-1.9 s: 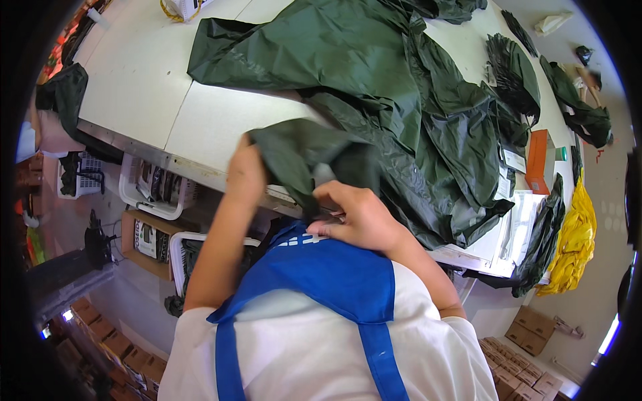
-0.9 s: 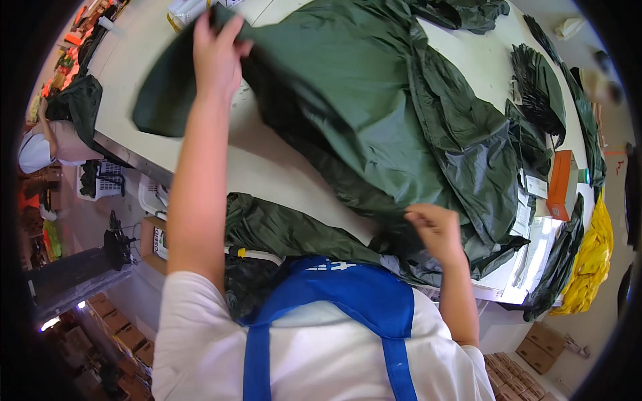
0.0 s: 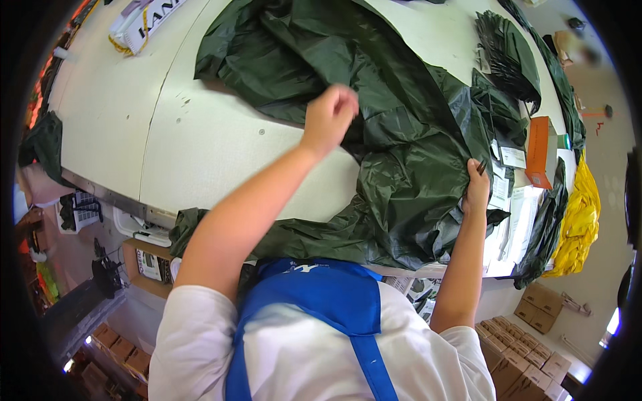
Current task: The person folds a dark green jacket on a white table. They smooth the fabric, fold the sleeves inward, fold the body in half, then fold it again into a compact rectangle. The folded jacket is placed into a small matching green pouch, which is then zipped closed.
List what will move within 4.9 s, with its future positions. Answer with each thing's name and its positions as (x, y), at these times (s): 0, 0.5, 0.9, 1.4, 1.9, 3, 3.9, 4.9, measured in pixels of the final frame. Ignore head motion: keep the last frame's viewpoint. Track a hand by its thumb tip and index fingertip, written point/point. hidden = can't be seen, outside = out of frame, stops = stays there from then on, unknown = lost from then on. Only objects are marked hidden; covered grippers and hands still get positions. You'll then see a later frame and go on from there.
dark green jacket: (376, 120) (385, 124) (365, 141) (340, 156) (341, 182) (313, 137) (276, 135) (271, 105)
small thread snips: (481, 166) (469, 168) (460, 182) (438, 211) (458, 239) hidden hidden hidden
left hand: (350, 104)/(355, 99) (376, 138)/(373, 114) (329, 206)/(340, 171) (305, 224)/(298, 228) (318, 280)/(314, 293) (230, 105)/(231, 99) (193, 94)/(171, 96) (168, 54)/(191, 42)
right hand: (471, 159)/(467, 158) (460, 163)/(455, 163) (368, 178)/(361, 147) (420, 195)/(417, 187) (433, 217)/(441, 222) (353, 217)/(349, 195) (311, 192)/(317, 203) (339, 238)/(345, 217)

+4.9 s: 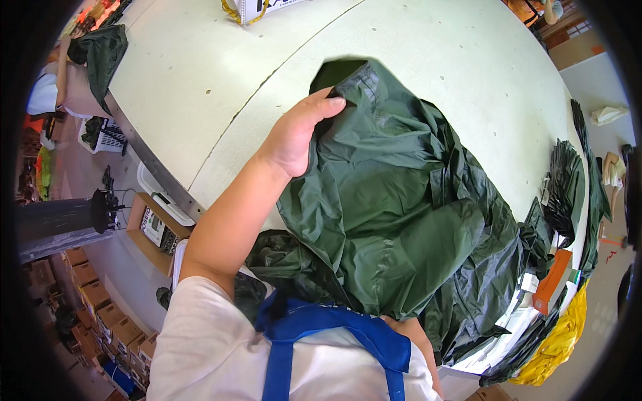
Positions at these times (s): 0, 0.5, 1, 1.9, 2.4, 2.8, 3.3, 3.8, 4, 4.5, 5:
dark green jacket: (396, 200) (435, 253) (396, 251) (390, 243) (387, 250) (375, 242) (380, 252) (369, 279) (363, 291) (377, 317) (385, 325)
small thread snips: hidden hidden hidden hidden (430, 203) (446, 214) (453, 224) (387, 273) (400, 277) (420, 292) (424, 311)
left hand: (339, 97)/(364, 96) (363, 278)/(397, 235) (232, 135)/(229, 107) (424, 217)/(402, 187) (413, 228)/(421, 214) (415, 219)/(414, 217) (357, 199)/(371, 195) (333, 279)/(348, 270) (362, 291)/(360, 276) (370, 301)/(371, 305) (379, 315)/(381, 323)
right hand: (381, 318)/(390, 300) (367, 317)/(370, 278) (425, 262)/(434, 248) (421, 276)/(423, 270) (435, 213)/(424, 204) (438, 228)/(426, 214) (443, 233)/(437, 229) (376, 286)/(370, 282) (388, 291)/(379, 285) (405, 299)/(398, 296) (398, 320)/(400, 312)

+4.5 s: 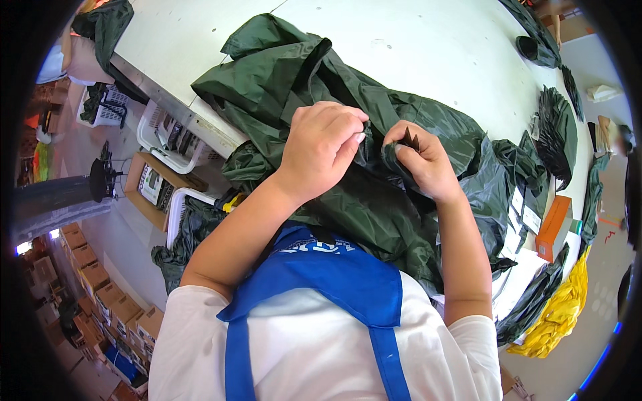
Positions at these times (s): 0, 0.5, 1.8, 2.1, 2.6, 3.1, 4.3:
dark green jacket: (366, 165) (375, 164) (398, 173) (401, 170) (414, 176) (397, 169) (405, 161)
left hand: (356, 134)/(356, 133) (366, 145)/(368, 145) (373, 135)/(370, 122) (372, 83)/(372, 69) (361, 63)/(378, 38) (314, 70)/(337, 46) outside
right hand: (395, 151)/(387, 147) (389, 162)/(390, 156) (433, 188)/(447, 176) (433, 238)/(435, 238) (445, 238)/(456, 235) (436, 311)/(436, 306) (469, 235)/(471, 237)

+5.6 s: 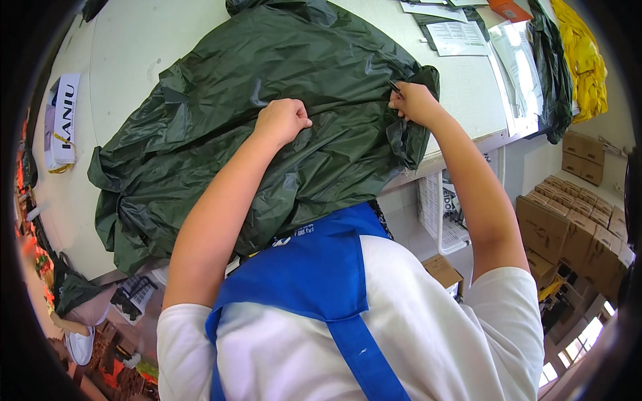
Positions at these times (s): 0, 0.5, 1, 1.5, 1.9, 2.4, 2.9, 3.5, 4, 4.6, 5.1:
dark green jacket: (271, 130) (256, 135) (271, 144) (268, 143) (249, 162) (220, 175) (217, 179) (208, 175) (221, 179) (154, 216) (146, 224)
small thread snips: (395, 88) (402, 85) hidden hidden hidden (198, 195) (201, 176) hidden hidden (131, 165) (127, 182)
left hand: (307, 124)/(299, 120) (308, 124)/(300, 118) (229, 148)/(225, 142) (240, 147)/(231, 150) (189, 196)/(183, 191) (172, 187)/(174, 182) (182, 180)/(179, 180) (207, 192)/(196, 190) (138, 174)/(127, 169) (115, 188)/(113, 181) (117, 205)/(114, 200)
right hand: (391, 104)/(396, 103) (397, 100)/(402, 95) (327, 104)/(327, 95) (319, 112)/(325, 103) (341, 106)/(348, 97) (201, 193)/(189, 193) (192, 178)/(187, 174) (203, 171)/(197, 162) (219, 163)/(221, 148) (134, 182)/(129, 164) (132, 199)/(123, 183)

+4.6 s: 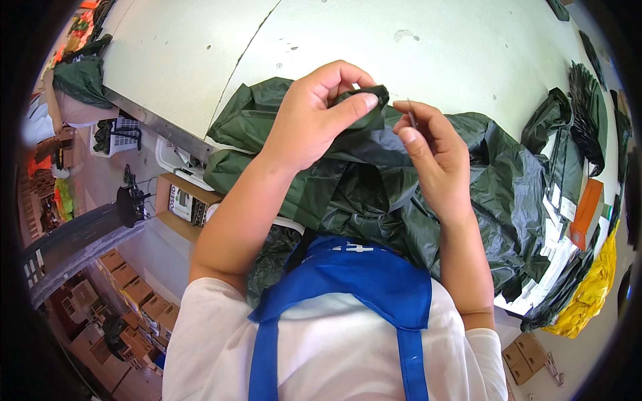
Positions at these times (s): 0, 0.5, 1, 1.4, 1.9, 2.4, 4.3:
dark green jacket: (391, 185) (389, 188) (402, 205) (404, 212) (401, 190) (422, 149) (472, 95)
small thread snips: (412, 117) (405, 129) (405, 146) (444, 157) hidden hidden hidden
left hand: (370, 102)/(372, 91) (367, 124)/(365, 113) (379, 147)/(378, 140) (334, 79)/(329, 66) (228, 161)/(220, 151) outside/(220, 14) unknown
right hand: (398, 131)/(401, 107) (388, 144)/(392, 117) (392, 167)/(402, 132) (434, 167)/(446, 142) (483, 279)/(486, 287) (585, 245)/(580, 243) unknown

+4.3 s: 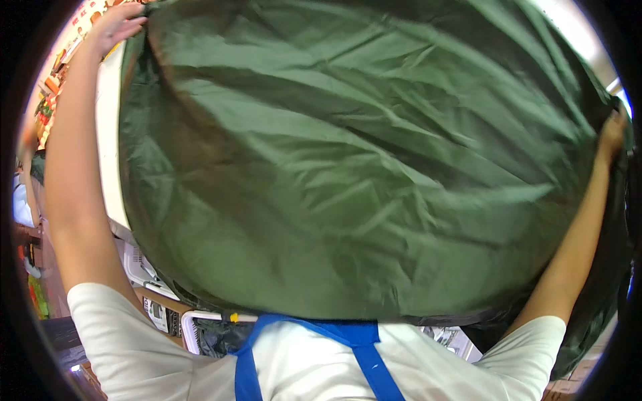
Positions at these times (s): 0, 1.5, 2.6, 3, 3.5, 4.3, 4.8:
dark green jacket: (356, 160) (304, 190) (347, 206) (348, 208) (342, 211) (359, 205) (354, 221)
left hand: (145, 3)/(144, 5) (120, 219)/(117, 211) (217, 225)/(210, 203) (214, 217)/(209, 196) (218, 222)/(216, 200) (216, 227)/(216, 202) (248, 226)/(249, 200)

